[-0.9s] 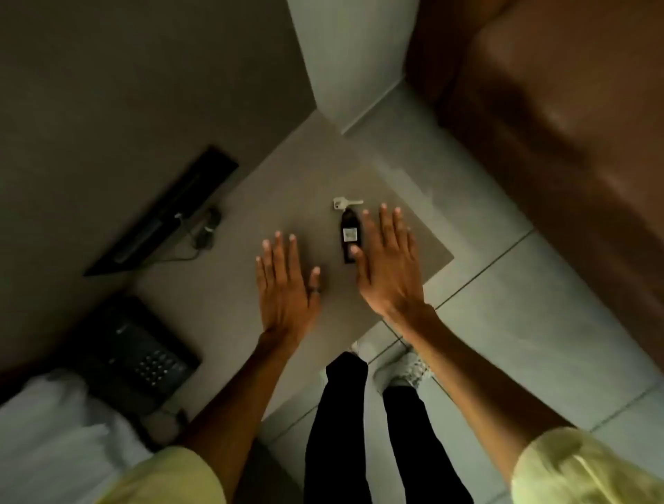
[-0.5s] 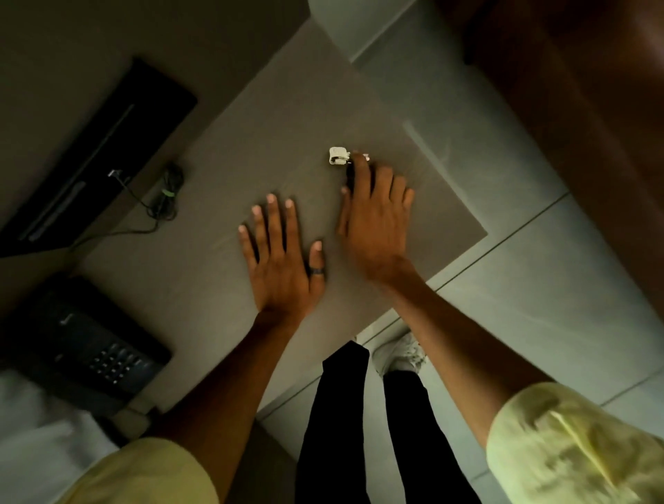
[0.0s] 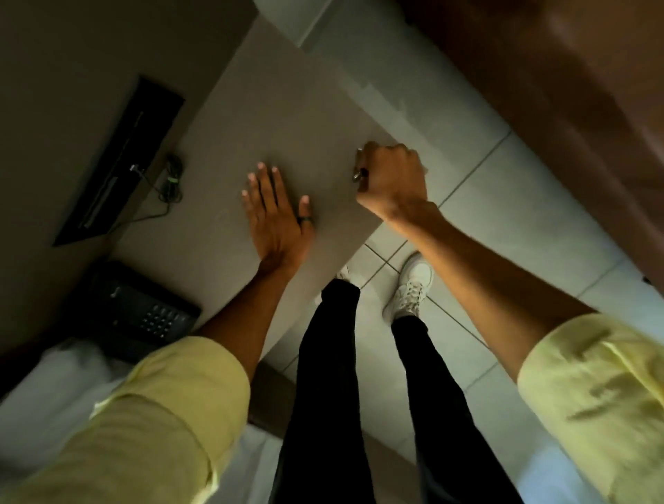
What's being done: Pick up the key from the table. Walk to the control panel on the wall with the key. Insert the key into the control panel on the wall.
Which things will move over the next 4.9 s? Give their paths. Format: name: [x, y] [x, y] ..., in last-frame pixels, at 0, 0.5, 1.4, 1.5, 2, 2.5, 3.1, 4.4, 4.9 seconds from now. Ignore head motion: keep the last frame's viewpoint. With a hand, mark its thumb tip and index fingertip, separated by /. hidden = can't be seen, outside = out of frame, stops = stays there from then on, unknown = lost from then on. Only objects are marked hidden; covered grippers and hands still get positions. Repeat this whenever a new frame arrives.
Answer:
key with black fob: [360, 174] [348, 383] [350, 452] [353, 464] [428, 494] outside hidden hidden hidden
left hand: [301, 196]/[268, 171] [324, 387]/[307, 368] [334, 458]/[320, 436] [336, 470]/[321, 447] [388, 484]/[367, 435] outside unknown
right hand: [367, 185]/[365, 169] [351, 373]/[346, 368] [346, 437]/[344, 436] [350, 445]/[347, 444] [424, 463]/[421, 456] outside unknown

